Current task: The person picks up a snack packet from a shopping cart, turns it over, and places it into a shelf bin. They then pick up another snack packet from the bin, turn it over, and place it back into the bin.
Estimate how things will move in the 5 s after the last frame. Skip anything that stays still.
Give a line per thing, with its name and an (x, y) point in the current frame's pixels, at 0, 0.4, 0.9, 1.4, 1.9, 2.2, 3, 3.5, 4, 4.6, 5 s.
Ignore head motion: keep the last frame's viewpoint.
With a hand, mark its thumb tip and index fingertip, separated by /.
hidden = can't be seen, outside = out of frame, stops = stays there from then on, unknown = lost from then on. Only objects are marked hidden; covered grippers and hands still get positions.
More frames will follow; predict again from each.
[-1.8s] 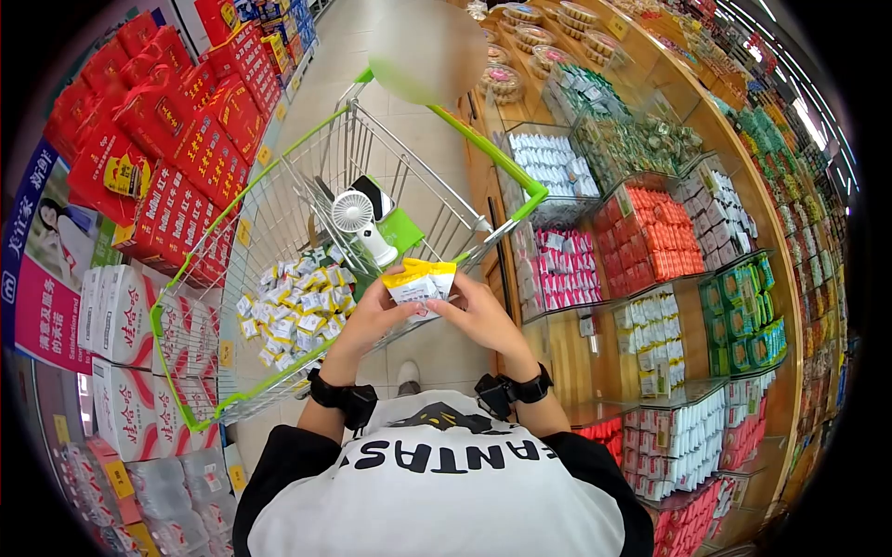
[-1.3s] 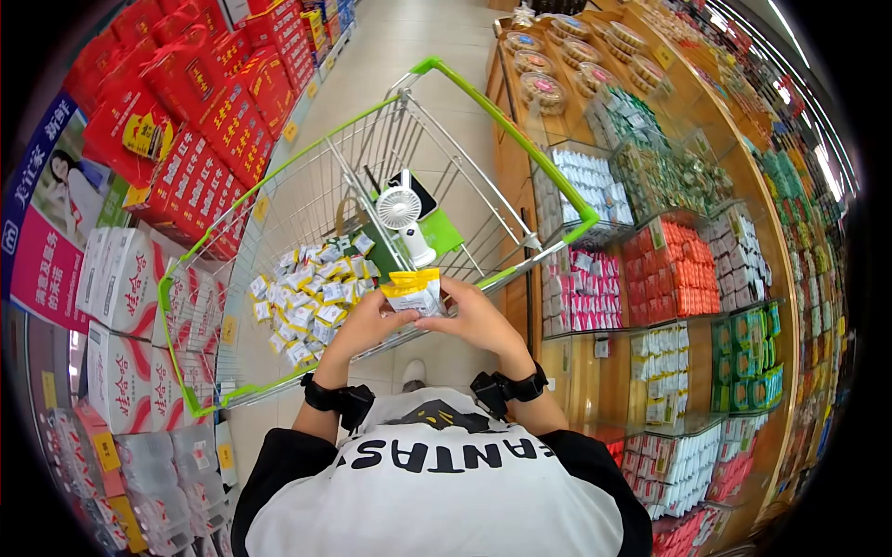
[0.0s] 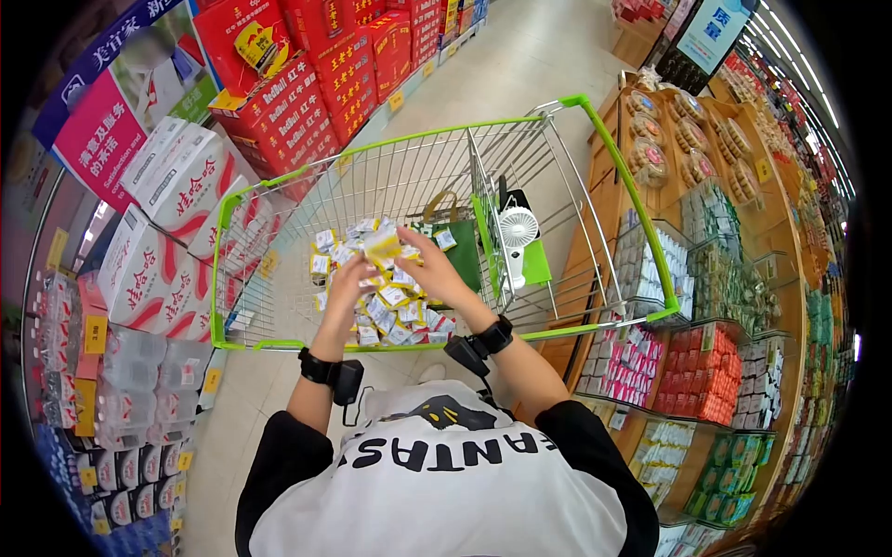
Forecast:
left hand: (366, 263)/(368, 251) (350, 279)/(359, 276) (396, 264)/(405, 264) (503, 298)/(512, 301) (578, 356)/(583, 361) (617, 391)/(619, 395) (667, 467)/(665, 470) (687, 476)/(683, 481) (719, 492)/(715, 496) (725, 505)/(719, 507) (704, 487)/(698, 487)
right hand: (398, 261)/(399, 233) (415, 282)/(412, 270) (501, 292)/(492, 283) (568, 338)/(561, 325) (623, 395)/(619, 384) (649, 433)/(648, 422) (674, 504)/(677, 495) (678, 522)/(680, 516) (698, 551)/(701, 547) (724, 516)/(724, 515) (692, 493)/(687, 490)

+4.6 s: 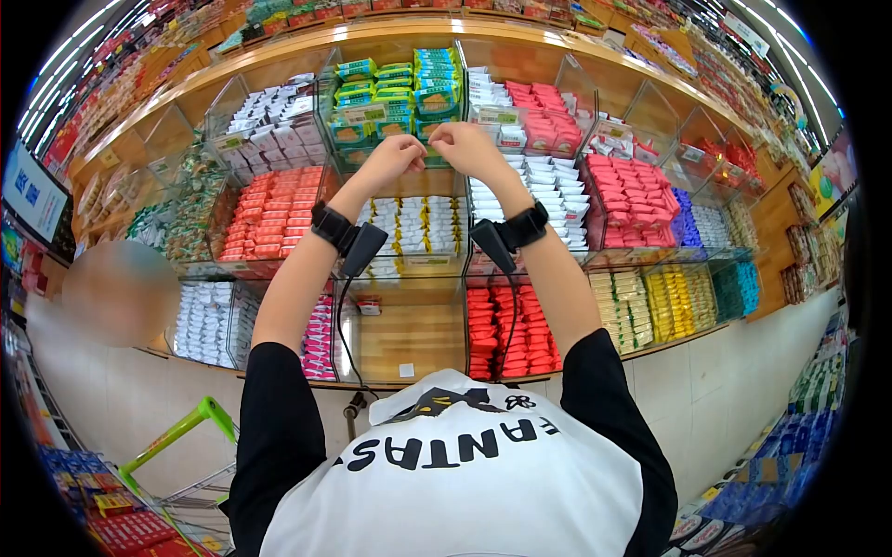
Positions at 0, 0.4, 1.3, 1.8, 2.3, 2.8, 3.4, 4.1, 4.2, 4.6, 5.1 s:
white and yellow snack packet: hidden hidden hidden hidden hidden hidden hidden (424, 249) (425, 249) (418, 230) (402, 217)
left hand: (419, 144)/(426, 151) (408, 169)/(411, 176) (419, 211)/(422, 221) (415, 211)/(419, 219) (415, 212)/(420, 221) (415, 213)/(420, 219) (416, 214)/(419, 221) (424, 234)/(422, 251) (421, 235)/(421, 252) (414, 213)/(413, 236) (395, 174)/(415, 184)
right hand: (437, 138)/(436, 135) (422, 180)/(421, 186) (423, 230)/(429, 234) (430, 234)/(430, 241) (430, 226)/(440, 237) (425, 220)/(432, 240) (423, 228)/(439, 241) (428, 228)/(442, 247) (426, 227)/(442, 247) (410, 198)/(430, 218) (384, 181)/(401, 191)

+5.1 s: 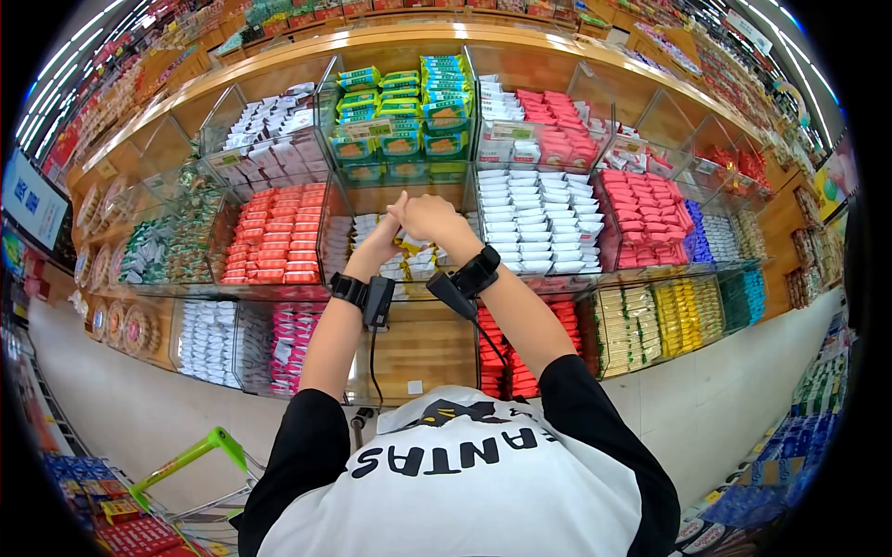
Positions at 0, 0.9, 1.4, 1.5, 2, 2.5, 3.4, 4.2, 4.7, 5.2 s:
white and yellow snack packet: (411, 242) (378, 374) (375, 440) (375, 458) (392, 499) (354, 530) outside outside outside outside
left hand: (403, 195)/(424, 203) (366, 369)/(391, 350) (370, 442)/(376, 410) (369, 460)/(372, 427) (385, 501)/(387, 476) (351, 528)/(352, 503) outside outside outside outside
right hand: (392, 207)/(410, 216) (391, 370)/(368, 345) (368, 426)/(356, 421) (364, 446)/(350, 443) (385, 497)/(371, 495) (350, 523)/(330, 520) outside outside outside outside

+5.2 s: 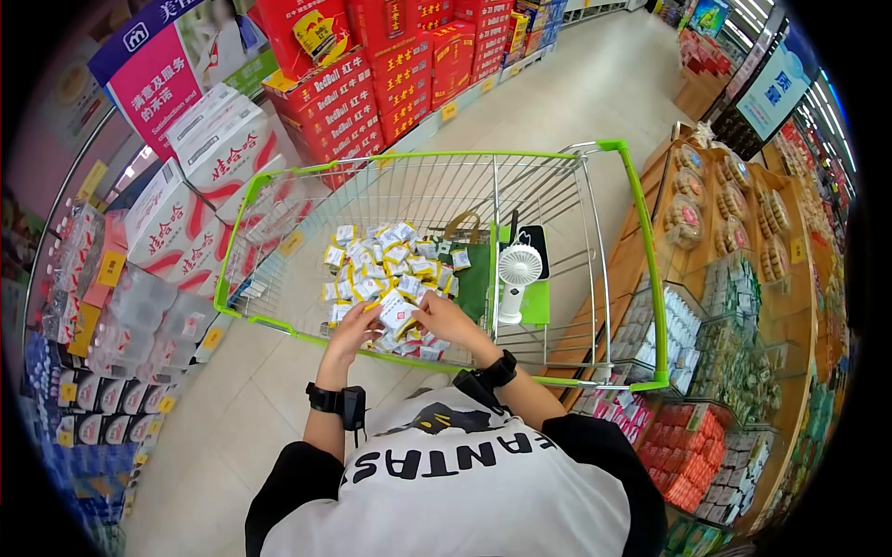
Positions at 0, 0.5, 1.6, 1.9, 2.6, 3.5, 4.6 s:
white and yellow snack packet: (397, 312) (379, 285) hidden hidden hidden hidden hidden
left hand: (377, 305)/(380, 303) (365, 289)/(364, 283) (425, 299)/(432, 294) (463, 333)/(477, 316) (505, 374)/(528, 368) (541, 483)/(561, 488) outside
right hand: (412, 309)/(422, 309) (400, 293)/(404, 278) (451, 322)/(447, 314) (483, 337)/(480, 325) (541, 380)/(542, 365) (573, 506)/(584, 494) outside

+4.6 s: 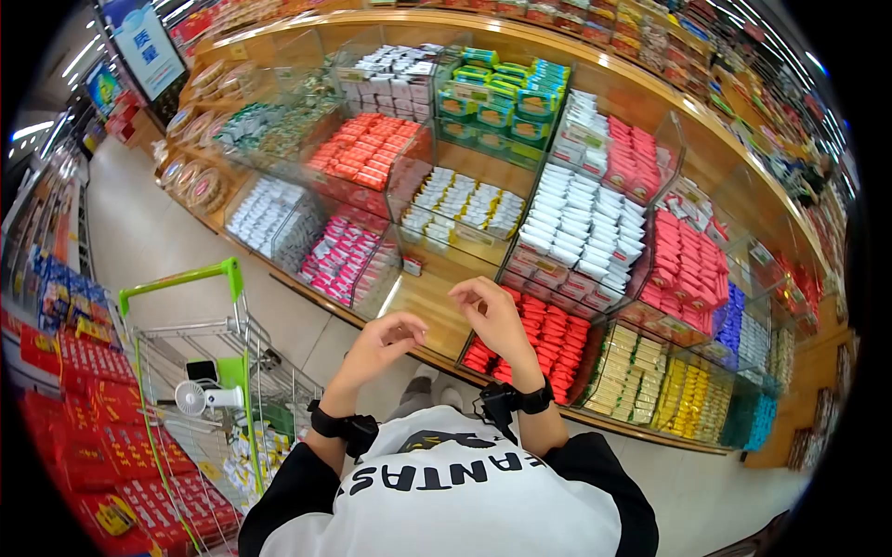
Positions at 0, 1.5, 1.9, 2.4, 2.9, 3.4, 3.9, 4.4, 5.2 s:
left hand: (416, 341)/(426, 326) (474, 160)/(487, 163) (480, 179)/(488, 185) (479, 194)/(478, 202) (478, 208)/(473, 216) (479, 209)/(475, 215) (483, 210)/(473, 218) (484, 213)/(471, 225) (486, 178)/(491, 182)
right hand: (468, 301)/(456, 290) (516, 160)/(513, 157) (502, 173)/(495, 176) (488, 202)/(483, 210) (489, 210)/(486, 223) (489, 210)/(488, 224) (489, 212)/(487, 226) (485, 220)/(486, 232) (473, 206)/(482, 208)

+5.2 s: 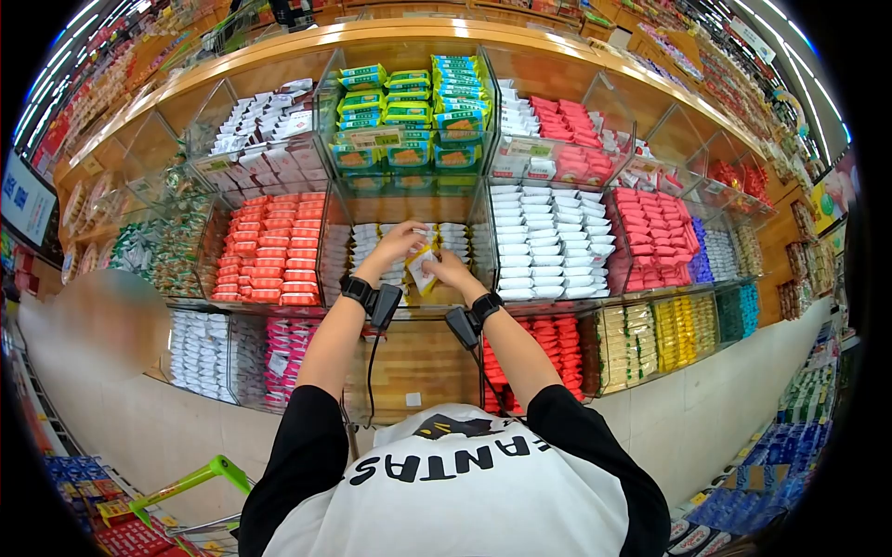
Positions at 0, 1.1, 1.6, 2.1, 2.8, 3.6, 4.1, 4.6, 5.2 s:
white and yellow snack packet: (424, 270) (423, 379) (444, 404) (451, 446) (424, 518) outside outside outside outside
left hand: (425, 231)/(429, 230) (396, 369)/(396, 361) (419, 394)/(413, 385) (419, 439)/(416, 435) (399, 530)/(399, 527) outside outside outside outside
right hand: (423, 268)/(428, 260) (429, 388)/(414, 362) (444, 408)/(433, 379) (451, 454)/(438, 431) (438, 514)/(414, 500) outside outside outside outside

